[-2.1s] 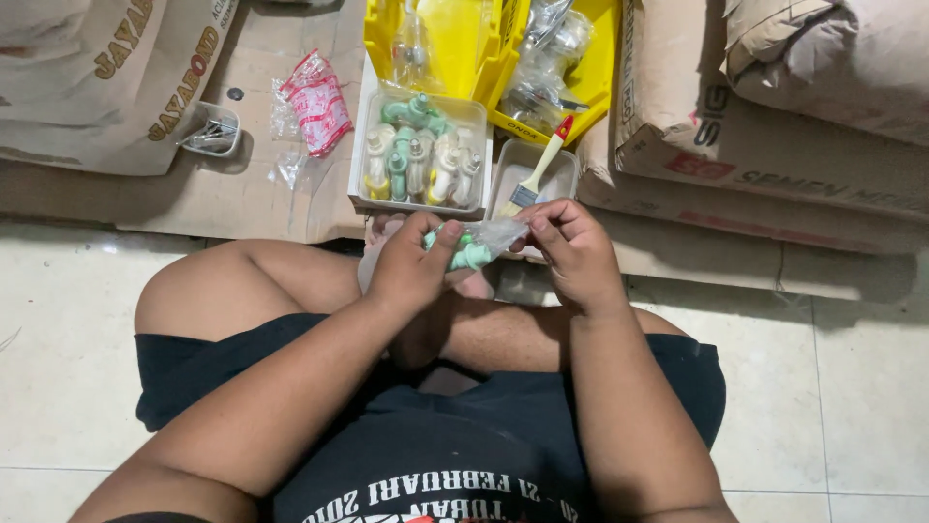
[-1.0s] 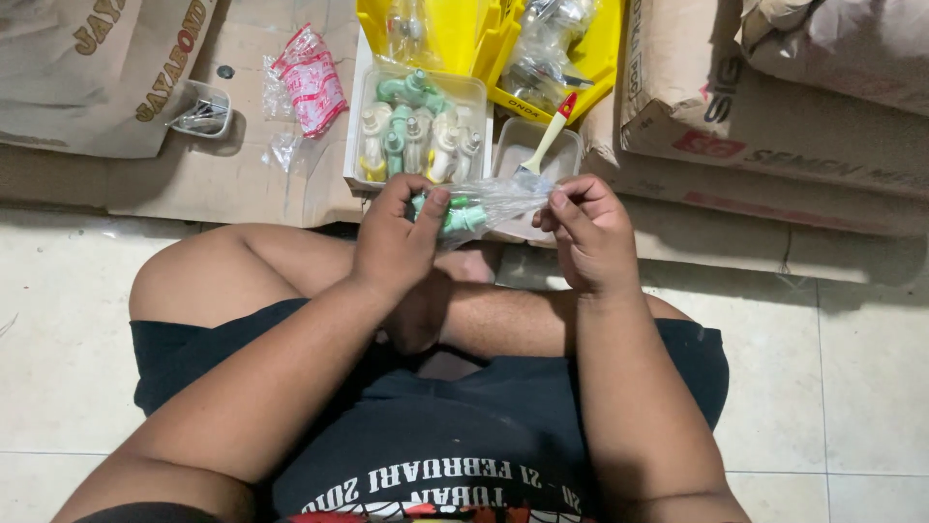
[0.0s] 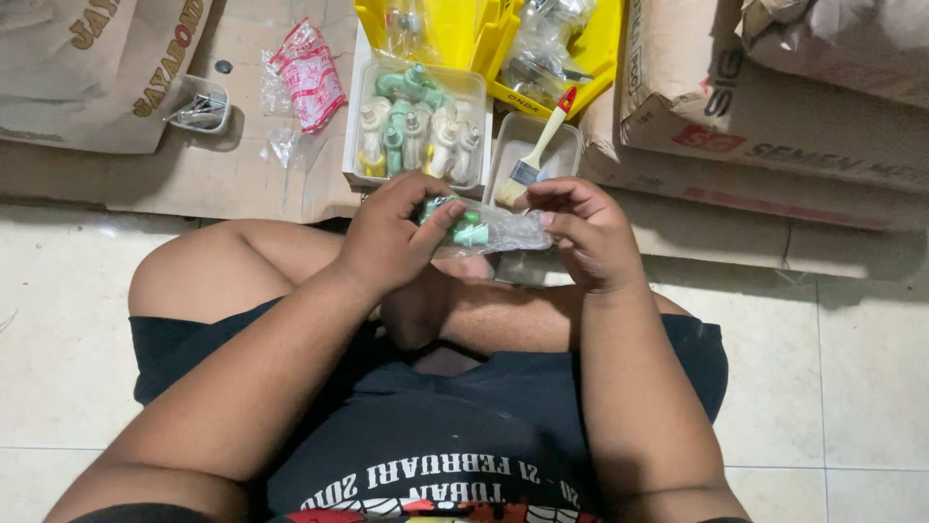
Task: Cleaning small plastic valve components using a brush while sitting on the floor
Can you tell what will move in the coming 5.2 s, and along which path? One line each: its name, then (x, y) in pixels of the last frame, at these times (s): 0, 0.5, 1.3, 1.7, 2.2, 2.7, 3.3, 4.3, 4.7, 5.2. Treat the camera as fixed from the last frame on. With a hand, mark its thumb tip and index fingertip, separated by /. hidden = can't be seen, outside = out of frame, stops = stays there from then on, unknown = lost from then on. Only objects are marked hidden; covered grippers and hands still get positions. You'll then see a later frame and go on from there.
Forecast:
mint green plastic faucet: (457, 225) (448, 227) (454, 233) (454, 226) (461, 227) (457, 216) (467, 181) (489, 164) stops
clear plastic bag: (496, 228) (487, 228) (500, 220) (499, 214) (499, 217) (493, 207) (478, 190) (503, 172) stops
left hand: (459, 200)/(453, 194) (450, 190)/(444, 186) (452, 183)/(452, 185) (448, 182)/(446, 178) (453, 190)/(449, 186) (441, 178)/(439, 177) (432, 170)/(429, 125) (442, 127)/(452, 116) (452, 121)/(460, 112) (436, 113)/(442, 104)
right hand: (537, 227)/(531, 191) (532, 239)/(518, 202) (559, 203)/(554, 197) (538, 217)/(529, 199) (535, 210)/(539, 209) (539, 217)/(551, 194) (530, 217)/(526, 196) (518, 212)/(515, 171) (516, 212)/(512, 183) (506, 224)/(504, 179)

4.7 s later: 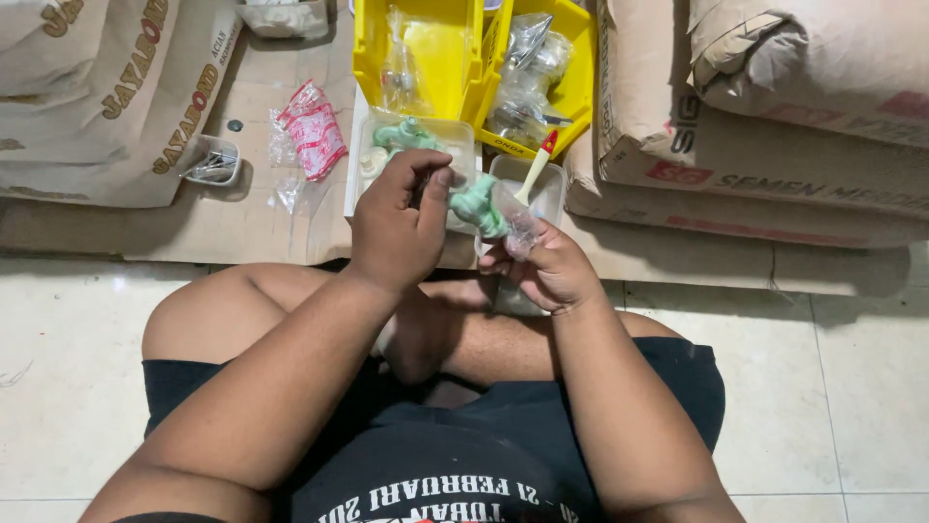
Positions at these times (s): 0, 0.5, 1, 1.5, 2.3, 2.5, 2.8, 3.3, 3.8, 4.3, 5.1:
mint green plastic faucet: (478, 205) (472, 207) (474, 204) (478, 202) (463, 230) (469, 224) (483, 203) (474, 224) (483, 211) (500, 197) (489, 176)
clear plastic bag: (492, 212) (488, 217) (488, 213) (492, 212) (474, 234) (478, 227) (490, 212) (472, 230) (473, 217) (456, 191) (426, 165)
left hand: (439, 169)/(447, 161) (425, 163)/(430, 155) (437, 153)/(438, 143) (442, 160)/(445, 148) (442, 202)/(454, 188) (446, 191)/(451, 174) (440, 213)/(432, 199) (418, 239)/(423, 224) (415, 230)/(423, 223) (391, 193)/(390, 191) (365, 146)/(374, 154)
right hand: (505, 246)/(500, 220) (496, 258)/(493, 217) (503, 257)/(498, 209) (508, 247)/(505, 220) (492, 249)/(479, 250) (498, 247)/(494, 235) (506, 234)/(514, 217) (501, 250)/(513, 226) (500, 238)/(503, 216) (525, 222)/(515, 198) (514, 193)/(504, 169)

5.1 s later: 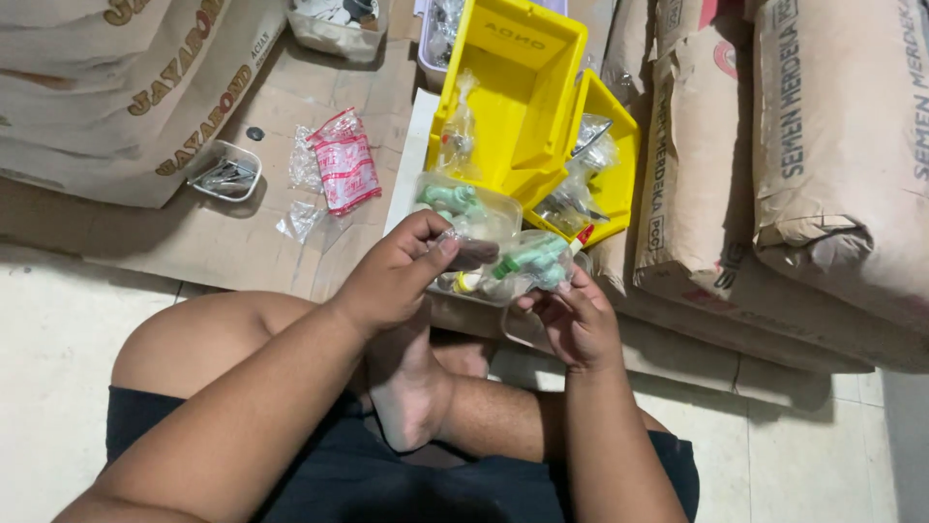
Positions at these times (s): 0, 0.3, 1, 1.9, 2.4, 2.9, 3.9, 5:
mint green plastic faucet: (536, 263) (545, 268) (544, 278) (552, 274) (550, 270) (557, 264) (512, 289) (530, 265)
clear plastic bag: (501, 257) (510, 253) (502, 242) (481, 209) (478, 209) (498, 201) (463, 195) (463, 195)
left hand: (458, 236)/(460, 243) (475, 219)/(478, 226) (545, 258)/(500, 216) (486, 248)/(465, 215) (482, 228)/(454, 221) (516, 241)/(500, 201) (509, 302)/(493, 268) (530, 286)/(510, 257)
right hand: (559, 286)/(551, 260) (570, 292)/(564, 266) (578, 288)/(580, 254) (579, 289)/(586, 265) (579, 283)/(585, 259) (582, 285)/(592, 259) (415, 386)/(412, 362) (538, 294)/(549, 270)

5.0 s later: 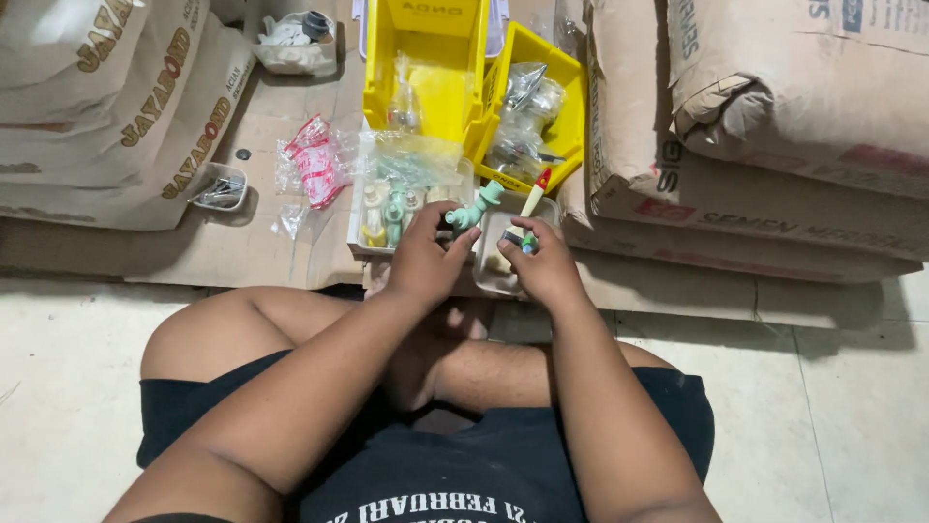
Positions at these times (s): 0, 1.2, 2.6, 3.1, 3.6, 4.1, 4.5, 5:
paintbrush with red-tipped cream handle: (524, 216) (548, 246) (560, 248) (547, 241) (551, 235) (536, 239) (542, 239) (555, 241)
left hand: (475, 227)/(456, 206) (488, 224)/(483, 193) (487, 230)/(484, 199) (478, 231)/(472, 206) (478, 226)/(480, 195) (484, 224)/(483, 198) (491, 221)/(485, 194) (494, 223)/(488, 200)
right hand: (503, 243)/(514, 220) (523, 222)/(538, 231) (537, 221)/(551, 233) (533, 218)/(535, 216) (537, 217)/(537, 212) (514, 221)/(518, 218) (522, 221)/(523, 224) (534, 220)/(536, 222)

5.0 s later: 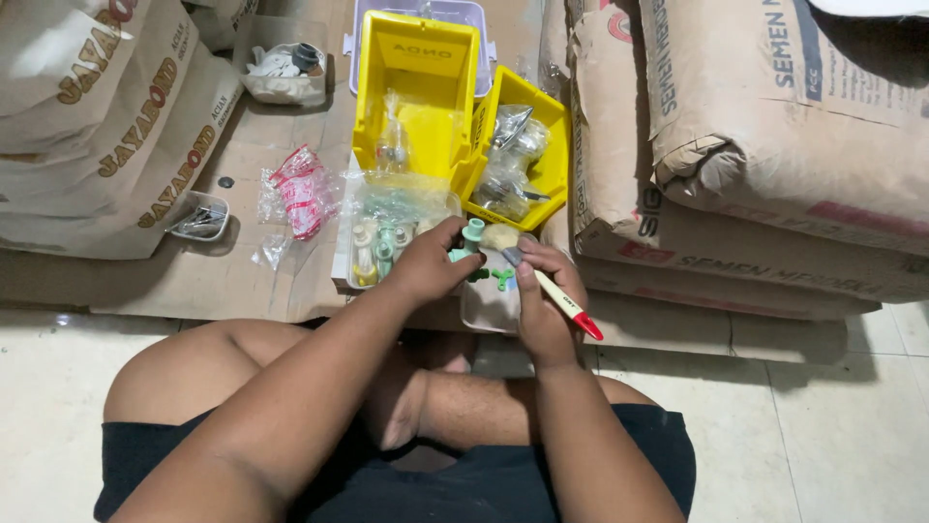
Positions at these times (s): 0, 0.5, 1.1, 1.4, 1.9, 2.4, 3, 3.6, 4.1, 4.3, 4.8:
mint green plastic faucet: (469, 241) (461, 253) (467, 242) (469, 247) (470, 249) (473, 252) (460, 252) (442, 251) stops
paintbrush with red-tipped cream handle: (541, 280) (534, 278) (546, 284) (543, 278) (551, 281) (553, 266) (534, 280) (512, 271) stops
left hand: (481, 258)/(475, 235) (483, 261)/(482, 237) (477, 255)/(478, 235) (482, 258)/(481, 239) (481, 264)/(478, 239) (481, 253)/(477, 219) (479, 235)/(480, 224) (469, 231)/(460, 226) (467, 233)/(460, 229) (471, 234)/(465, 232) (465, 228)/(459, 228)
right hand: (521, 260)/(522, 262) (512, 259)/(514, 261) (528, 261)/(527, 268) (529, 261)/(528, 266) (535, 262)/(534, 266) (535, 247)/(536, 250) (510, 256)/(509, 258) (537, 478)/(483, 470) (518, 519)/(502, 490) outside/(502, 493) (466, 308)/(502, 279)

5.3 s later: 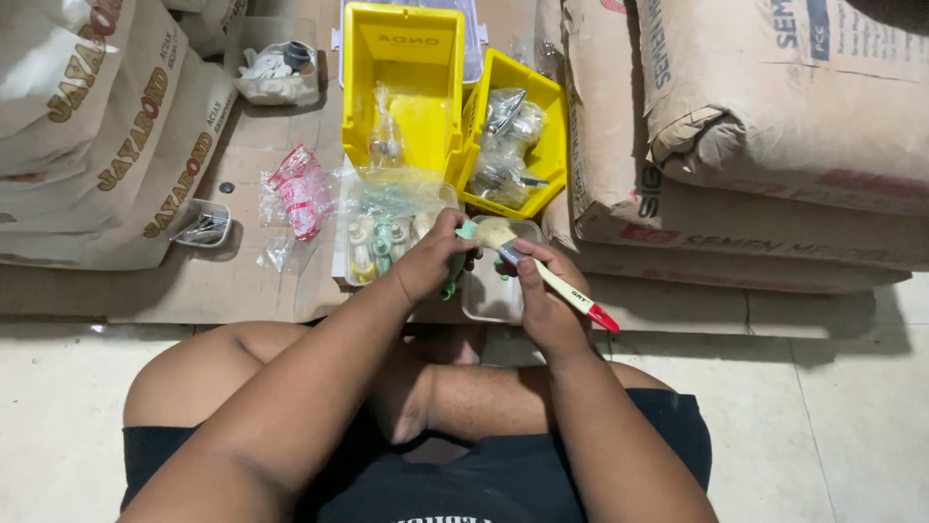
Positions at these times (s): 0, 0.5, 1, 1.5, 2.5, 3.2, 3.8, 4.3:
paintbrush with red-tipped cream handle: (544, 273) (544, 258) (549, 267) (535, 292) (543, 272) (545, 261) (533, 269) (541, 266)
left hand: (465, 228)/(465, 225) (475, 238)/(481, 219) (474, 236)/(479, 215) (474, 231)/(478, 207) (472, 232)/(474, 209) (473, 232)/(478, 210) (476, 244)/(474, 217) (474, 250)/(468, 221)
right hand: (524, 256)/(517, 245) (529, 235)/(524, 231) (530, 246)/(525, 237) (508, 272)/(511, 258) (524, 248)/(522, 245) (527, 240)/(526, 231) (512, 250)/(510, 242) (523, 246)/(521, 238)

